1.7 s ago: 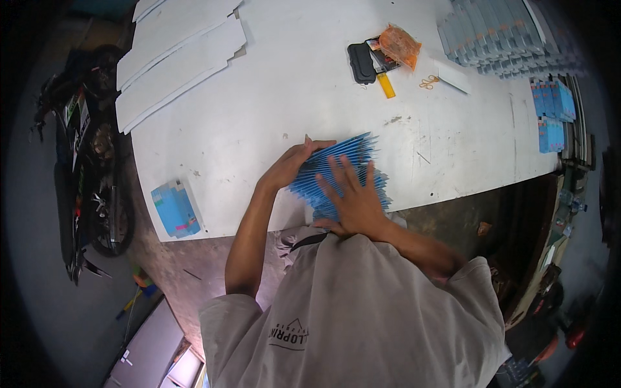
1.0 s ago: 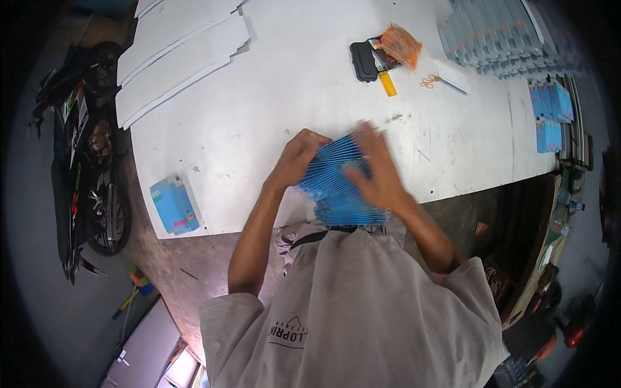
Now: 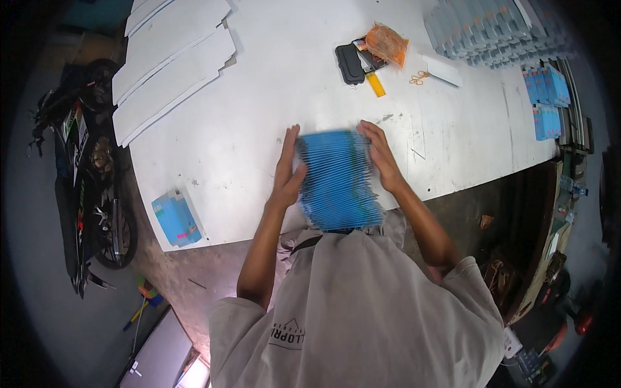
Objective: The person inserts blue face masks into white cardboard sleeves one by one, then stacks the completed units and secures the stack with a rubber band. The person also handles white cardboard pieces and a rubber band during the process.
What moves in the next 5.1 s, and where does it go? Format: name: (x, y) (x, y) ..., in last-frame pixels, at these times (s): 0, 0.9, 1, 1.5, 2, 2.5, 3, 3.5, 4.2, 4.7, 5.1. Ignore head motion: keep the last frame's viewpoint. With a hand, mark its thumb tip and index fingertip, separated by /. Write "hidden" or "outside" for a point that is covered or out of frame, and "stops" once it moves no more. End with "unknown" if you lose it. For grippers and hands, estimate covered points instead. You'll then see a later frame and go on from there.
stack of flat blue cartons: (338, 180) (345, 196) (342, 192) (338, 184) (339, 192) (340, 194) (338, 197) (337, 178) (335, 172) (334, 166) (331, 168)
left hand: (308, 165)/(292, 127) (321, 210)/(304, 166) (326, 204)/(299, 160) (324, 187)/(295, 147) (312, 154)/(312, 151) (320, 200)/(300, 162) (329, 232)/(300, 173) (319, 204)/(298, 162) (324, 199)/(298, 156) (324, 188)/(295, 151) (325, 188)/(294, 144)
right hand: (368, 148)/(362, 119) (389, 212)/(372, 167) (390, 210)/(373, 160) (381, 185)/(367, 145) (362, 155)/(354, 151) (385, 195)/(367, 155) (364, 227)/(367, 171) (355, 201)/(369, 151) (345, 194)/(365, 144) (346, 187)/(366, 144) (348, 188)/(366, 140)

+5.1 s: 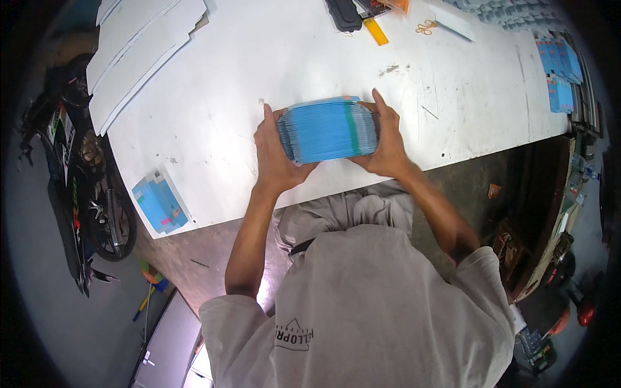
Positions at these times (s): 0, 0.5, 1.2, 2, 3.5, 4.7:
stack of flat blue cartons: (327, 131) (330, 119) (341, 106) (361, 110) (327, 117) (329, 127)
left hand: (321, 155)/(280, 105) (311, 141)/(310, 102) (350, 142)/(321, 95) (360, 136)/(349, 106) (327, 143)/(310, 94) (332, 154)/(315, 106)
right hand: (348, 153)/(367, 96) (356, 136)/(338, 96) (411, 126)/(388, 89) (372, 121)/(368, 113) (352, 155)/(326, 103) (349, 156)/(330, 129)

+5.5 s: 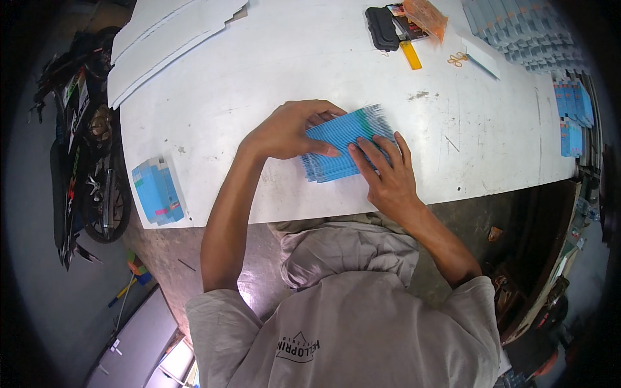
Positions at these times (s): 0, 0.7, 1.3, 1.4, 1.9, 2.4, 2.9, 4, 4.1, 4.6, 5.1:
stack of flat blue cartons: (344, 144) (344, 147) (335, 117) (372, 140) (364, 143) (359, 148) (358, 156) stops
orange bag of rubber bands: (425, 17) (425, 17) (425, 17) (425, 17) (425, 17) (425, 17) (425, 17) (428, 18) (427, 18) (427, 18) (434, 31)
black cigarette pack: (408, 26) (408, 26) (408, 26) (408, 26) (408, 26) (408, 26) (408, 26) (402, 21) (395, 19) stops
left hand: (336, 156)/(343, 116) (332, 154)/(338, 126) (329, 132)/(325, 112) (343, 139)/(340, 119) (377, 161)/(350, 131) (351, 170)/(348, 122) (346, 174)/(348, 132) (347, 179)/(347, 133) (347, 178)/(347, 132) stops
right hand: (370, 172)/(353, 146) (368, 175)/(355, 153) (393, 181)/(394, 158) (392, 174)/(389, 151) (372, 171)/(369, 155) (366, 194)/(381, 99) (440, 79)/(440, 76) (416, 41)/(408, 31) (412, 40)/(407, 36) (427, 29)/(423, 30) (456, 29)/(449, 29)

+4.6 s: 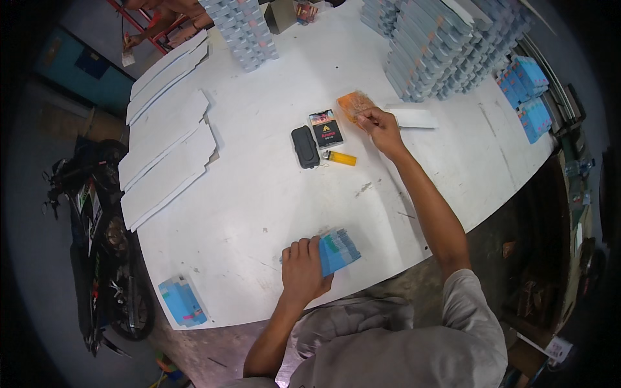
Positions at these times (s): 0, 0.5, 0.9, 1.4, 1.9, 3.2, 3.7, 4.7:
stack of flat blue cartons: (329, 254) (329, 253) (330, 252) (303, 249) (288, 263) (311, 270) (305, 264) (323, 258)
orange bag of rubber bands: (356, 107) (361, 123) (360, 148) stops
rubber band: hidden hidden (378, 120) (378, 246) (378, 240) (322, 277) (314, 269) hidden
left hand: (328, 269)/(317, 238) (327, 268)/(318, 238) (327, 266)/(319, 238) (314, 266)/(287, 242) (303, 275)/(277, 253) (324, 289)/(301, 257) (313, 271)/(302, 253) (293, 283)/(266, 247)
right hand: (359, 117)/(357, 119) (376, 111)/(372, 113) (383, 113)/(383, 114) (383, 235)/(379, 232) (384, 238)/(386, 234) (322, 295)/(313, 247) (329, 307)/(326, 261) (340, 273)/(350, 216)

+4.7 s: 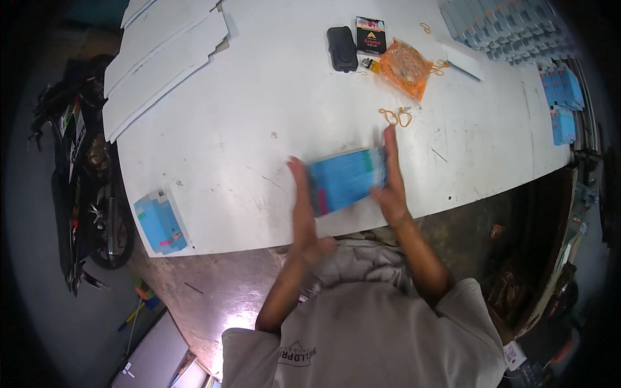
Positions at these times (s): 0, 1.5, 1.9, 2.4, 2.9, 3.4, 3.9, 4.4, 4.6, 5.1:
left hand: (305, 207)/(272, 157) (310, 223)/(298, 158) (278, 224)/(265, 158) (306, 231)/(265, 181) (324, 208)/(291, 179) stops
right hand: (362, 203)/(381, 138) (360, 193)/(384, 130) (384, 186)/(387, 130) (381, 200)/(402, 163) (370, 205)/(384, 189) (368, 209)/(376, 194) (367, 211)/(382, 192) (368, 213)/(383, 198) stops

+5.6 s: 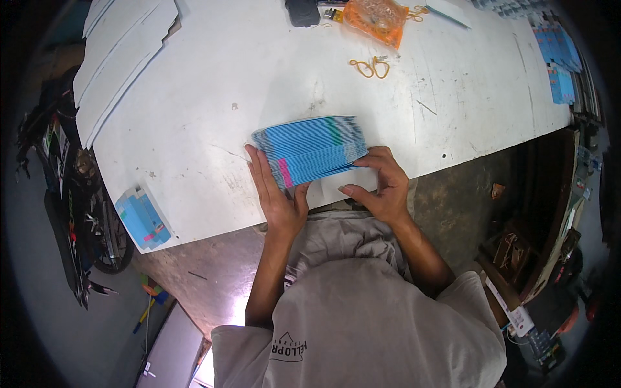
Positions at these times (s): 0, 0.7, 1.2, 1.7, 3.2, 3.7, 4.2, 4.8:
left hand: (305, 177)/(258, 150) (309, 189)/(242, 151) (312, 187)/(249, 134) (328, 205)/(248, 143) (312, 160)/(289, 128) stops
right hand: (345, 188)/(354, 163) (362, 177)/(384, 138) (336, 167)/(358, 104) (332, 174)/(361, 100) (338, 164)/(353, 120) (339, 163)/(356, 122) (340, 163)/(356, 127) (336, 161)/(353, 122)

